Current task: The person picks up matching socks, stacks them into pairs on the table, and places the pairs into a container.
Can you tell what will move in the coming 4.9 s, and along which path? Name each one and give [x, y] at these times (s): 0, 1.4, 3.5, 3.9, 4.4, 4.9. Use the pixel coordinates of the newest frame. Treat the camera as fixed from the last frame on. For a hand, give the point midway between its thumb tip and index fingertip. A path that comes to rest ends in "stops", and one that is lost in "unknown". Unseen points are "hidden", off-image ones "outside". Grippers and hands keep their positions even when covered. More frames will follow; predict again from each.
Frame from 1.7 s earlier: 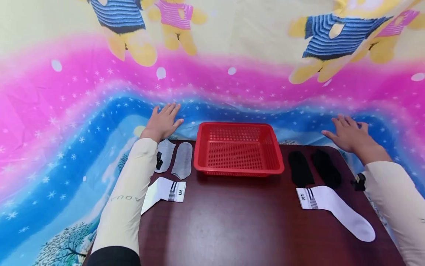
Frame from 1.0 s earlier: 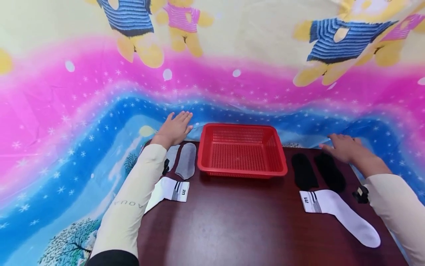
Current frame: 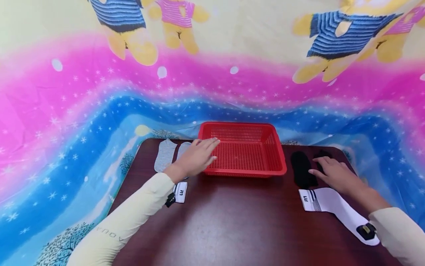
white sock with black stripes: [339, 207] [339, 207] [337, 204] [322, 199] [301, 198] [283, 197]
left hand: [221, 149] [311, 196] unknown
right hand: [314, 166] [348, 201] [342, 199] [329, 195] [305, 193] [288, 191]

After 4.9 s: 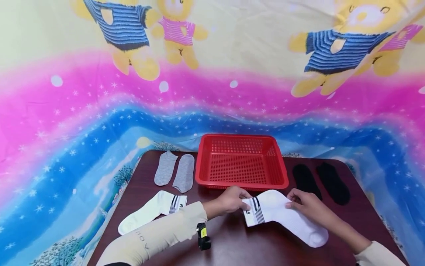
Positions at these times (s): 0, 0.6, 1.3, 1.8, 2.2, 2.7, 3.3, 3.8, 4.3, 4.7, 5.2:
white sock with black stripes: [284, 211] [262, 208] [249, 209] [246, 211] [246, 210] [248, 209] [248, 210] [248, 209] [249, 211] stops
left hand: [254, 207] [234, 208] [223, 209] [220, 209] [219, 210] [221, 204] [228, 223] [225, 222] [224, 222] [225, 222] [225, 216]
right hand: [289, 205] [270, 202] [261, 205] [259, 208] [260, 208] [262, 214] [266, 239] [269, 236] [269, 236] [277, 231] [279, 226]

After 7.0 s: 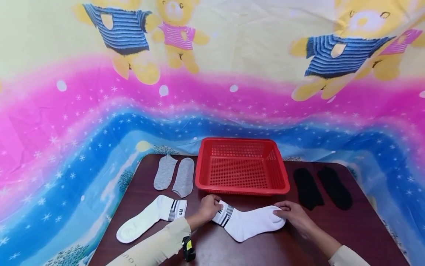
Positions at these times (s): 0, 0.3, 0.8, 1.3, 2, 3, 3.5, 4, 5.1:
left hand: [224, 205] [224, 208] [222, 213] [222, 212] [222, 211] [184, 205] [139, 209] [129, 220] [129, 227]
right hand: [276, 210] [275, 214] [275, 217] [275, 218] [275, 218] [246, 214] [223, 208] [194, 210] [180, 207]

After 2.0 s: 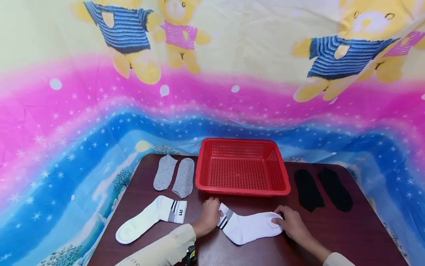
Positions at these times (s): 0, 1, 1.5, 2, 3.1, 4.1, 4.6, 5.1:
white sock with black stripes: [149, 214] [149, 214] [149, 214] [149, 214] [151, 215] [162, 218] [185, 218] [211, 220]
left hand: [222, 212] [184, 206] [139, 209] [129, 220] [128, 228] [143, 220] [163, 218] [187, 220]
right hand: [276, 219] [247, 215] [223, 209] [194, 211] [180, 208] [186, 216] [212, 221] [244, 225]

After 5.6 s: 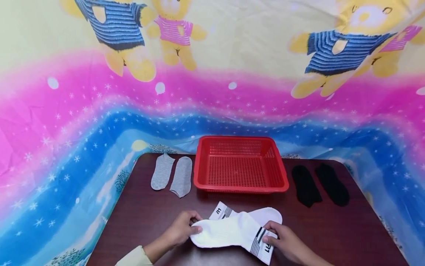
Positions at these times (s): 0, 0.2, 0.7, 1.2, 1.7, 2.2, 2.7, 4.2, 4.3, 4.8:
white sock with black stripes: [232, 231] [238, 239] [244, 246] [242, 236] [242, 234] [242, 233] [242, 234] [246, 232] [247, 231] [250, 239]
left hand: [205, 229] [209, 236] [216, 244] [215, 234] [216, 231] [224, 247] [221, 250] [217, 235] [218, 233] [222, 231]
right hand: [265, 239] [270, 248] [276, 255] [269, 239] [269, 240] [262, 253] [266, 254] [276, 238] [280, 238] [285, 230]

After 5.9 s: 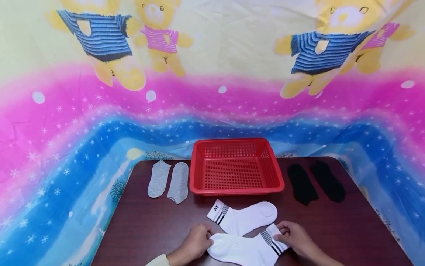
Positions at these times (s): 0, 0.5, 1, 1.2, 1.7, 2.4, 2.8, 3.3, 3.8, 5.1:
white sock with black stripes: [248, 250] [248, 251] [248, 251] [249, 251] [249, 252] [252, 248] [245, 251] [240, 252] [232, 247] [236, 230]
left hand: [215, 242] [215, 244] [215, 243] [215, 243] [217, 237] [245, 230] [243, 229] [243, 236] [233, 236] [210, 209]
right hand: [277, 236] [277, 239] [277, 240] [278, 240] [277, 238] [259, 228] [245, 229] [238, 230] [246, 227] [266, 229]

